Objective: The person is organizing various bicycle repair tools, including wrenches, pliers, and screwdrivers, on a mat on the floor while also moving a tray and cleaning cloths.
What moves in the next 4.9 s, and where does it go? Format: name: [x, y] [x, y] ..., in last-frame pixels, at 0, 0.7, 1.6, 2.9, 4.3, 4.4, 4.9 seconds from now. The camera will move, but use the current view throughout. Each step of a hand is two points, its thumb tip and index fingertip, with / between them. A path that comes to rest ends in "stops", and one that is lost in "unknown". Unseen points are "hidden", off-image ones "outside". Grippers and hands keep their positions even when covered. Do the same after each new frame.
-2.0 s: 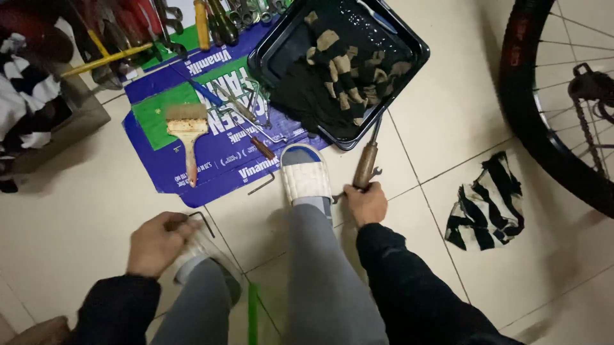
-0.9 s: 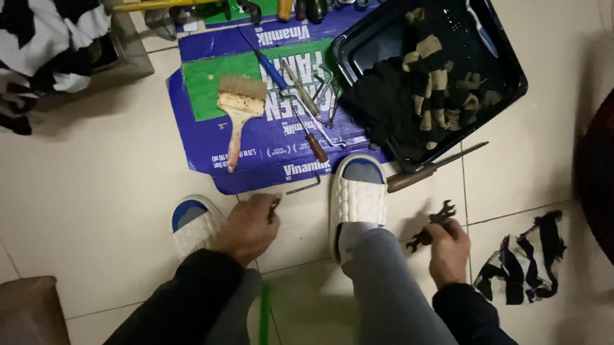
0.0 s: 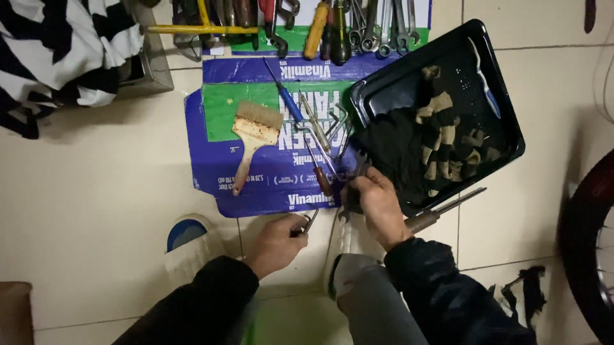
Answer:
black L-shaped hex key: [300, 228] [290, 219] [281, 219] [274, 209] [305, 183] [304, 184] hidden
small dark hex key: [312, 219] [297, 215] [289, 218] [285, 212] hidden hidden hidden
bunch of dark open-end wrenches: [352, 189] [397, 157] [379, 139] [385, 113] [329, 170] [330, 170] [317, 173]
black tray with rags and toothbrush: [437, 120] [456, 115] [494, 101] stops
small silver wrench: hidden [369, 149] [385, 115] hidden hidden hidden hidden
left hand: [308, 236]/[308, 228] [301, 223]/[303, 220] [294, 221]/[294, 217] [289, 210]/[291, 204] [316, 178]/[318, 170] [317, 178]/[314, 163] [289, 156]/[317, 165]
right hand: [348, 184]/[347, 183] [391, 164]/[414, 153] [378, 151]/[389, 142] [385, 129]/[397, 127] [316, 163]/[314, 162] [317, 164]/[317, 161] [307, 174]/[306, 179]

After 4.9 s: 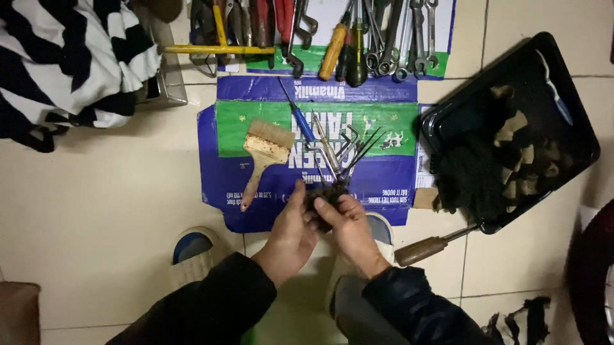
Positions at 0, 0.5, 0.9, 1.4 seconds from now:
bunch of dark open-end wrenches: [326, 201] [334, 191] [338, 188] [346, 179]
left hand: [299, 182]/[327, 191] [322, 194]/[326, 187] [320, 196]/[326, 186] [329, 177]/[331, 174]
right hand: [316, 202]/[315, 207] [322, 195]/[322, 189] [315, 206]/[319, 194] [328, 196]/[330, 182]

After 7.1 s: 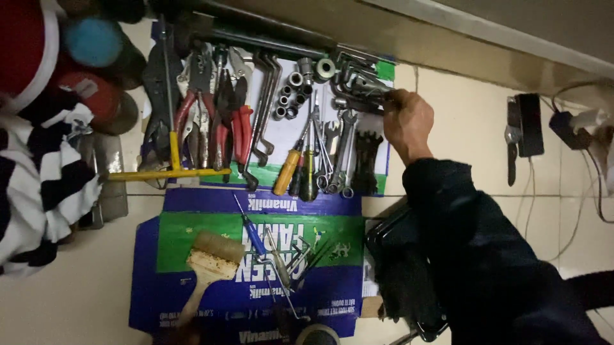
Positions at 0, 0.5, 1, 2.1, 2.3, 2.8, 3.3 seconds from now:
right hand: [390, 105]/[387, 96] [385, 75]/[380, 59] [357, 87]/[356, 80] [309, 264]/[312, 262] [316, 268]/[330, 266] [291, 271]/[300, 269] [289, 263]/[301, 265]

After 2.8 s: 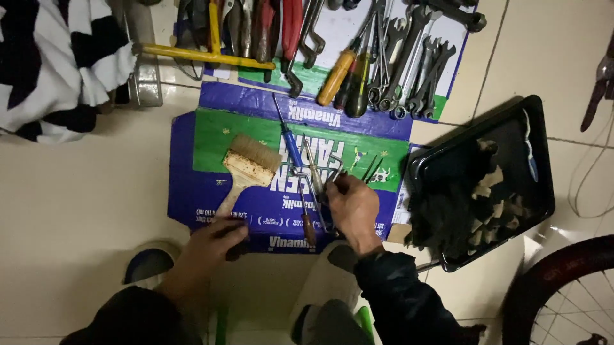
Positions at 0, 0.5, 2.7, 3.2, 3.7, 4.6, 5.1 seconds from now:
bunch of silver hex keys: [335, 175] [334, 175] outside outside hidden hidden hidden
right hand: [326, 184]/[334, 184] [325, 175]/[336, 180] outside outside [338, 162]/[343, 151] [294, 213]/[314, 196] [303, 227]/[310, 221]

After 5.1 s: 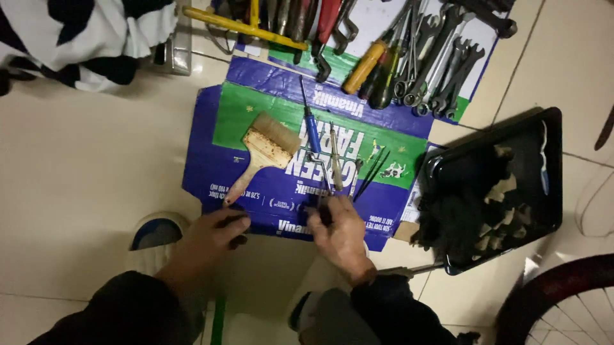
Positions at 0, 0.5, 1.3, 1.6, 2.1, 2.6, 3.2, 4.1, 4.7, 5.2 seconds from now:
blue-handled screwdriver: [311, 130] [311, 130] [310, 116] [349, 112] [368, 59] [368, 46] [367, 32] stops
clear-handled tester screwdriver: [336, 168] [336, 156] [313, 111] [359, 97] [385, 40] [380, 18] hidden hidden hidden hidden
small brown-handled screwdriver: [324, 213] [346, 181] [314, 130] [342, 140] [356, 87] [353, 61] stops
thin bent silver wrench: [321, 187] [321, 187] [321, 187] [321, 187] [321, 187] [321, 187] [321, 187] [330, 180] [362, 43] outside
left hand: [257, 218]/[250, 215] [259, 215]/[252, 214] [248, 218]/[252, 220] [246, 218]/[248, 218] [246, 215]/[249, 218] [244, 212]/[249, 215] [244, 212]/[246, 213] [245, 213]/[248, 216] [238, 216]/[241, 214] [221, 216]/[225, 216]
right hand: [315, 212]/[323, 207] [332, 181]/[346, 172] [310, 134]/[320, 130] [348, 115]/[344, 108] [376, 58]/[372, 53] [374, 60]/[384, 39] [348, 56]/[366, 37] [326, 192]/[334, 188] [356, 49]/[359, 39] outside

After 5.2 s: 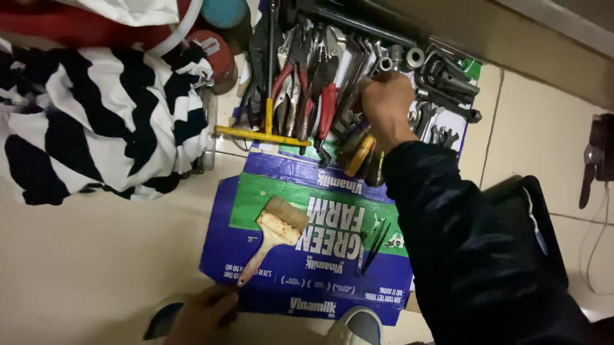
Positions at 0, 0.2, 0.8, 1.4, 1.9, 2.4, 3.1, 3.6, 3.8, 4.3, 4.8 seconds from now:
thin bent silver wrench: [362, 86] [368, 72] [355, 71] [356, 74] hidden hidden hidden hidden hidden hidden hidden
black tweezers: [375, 245] [375, 245] [375, 245] [375, 245] [375, 245] [384, 241] [368, 242] [408, 217] [427, 197] [428, 165] [426, 153]
small slim metal tool: [362, 251] [362, 251] [362, 251] [362, 251] [362, 251] [362, 251] [363, 244] [405, 221] [422, 203] hidden hidden
left hand: [236, 297]/[239, 296] [230, 296]/[233, 292] [222, 293]/[225, 291] [223, 292]/[226, 291] [238, 291]/[242, 284] [271, 287]/[273, 287] [268, 287]/[270, 283] [265, 286]/[268, 285] [265, 285]/[269, 289] [262, 286]/[265, 284] [252, 298]/[260, 289]
right hand: [361, 82]/[362, 81] [370, 73]/[370, 75] [372, 76]/[372, 75] [377, 76]/[374, 63] [386, 210]/[390, 206] [378, 253]/[382, 247] [363, 255]/[372, 243] [402, 220]/[411, 212] [424, 192]/[435, 182] [422, 165]/[433, 156] [417, 159]/[429, 148]

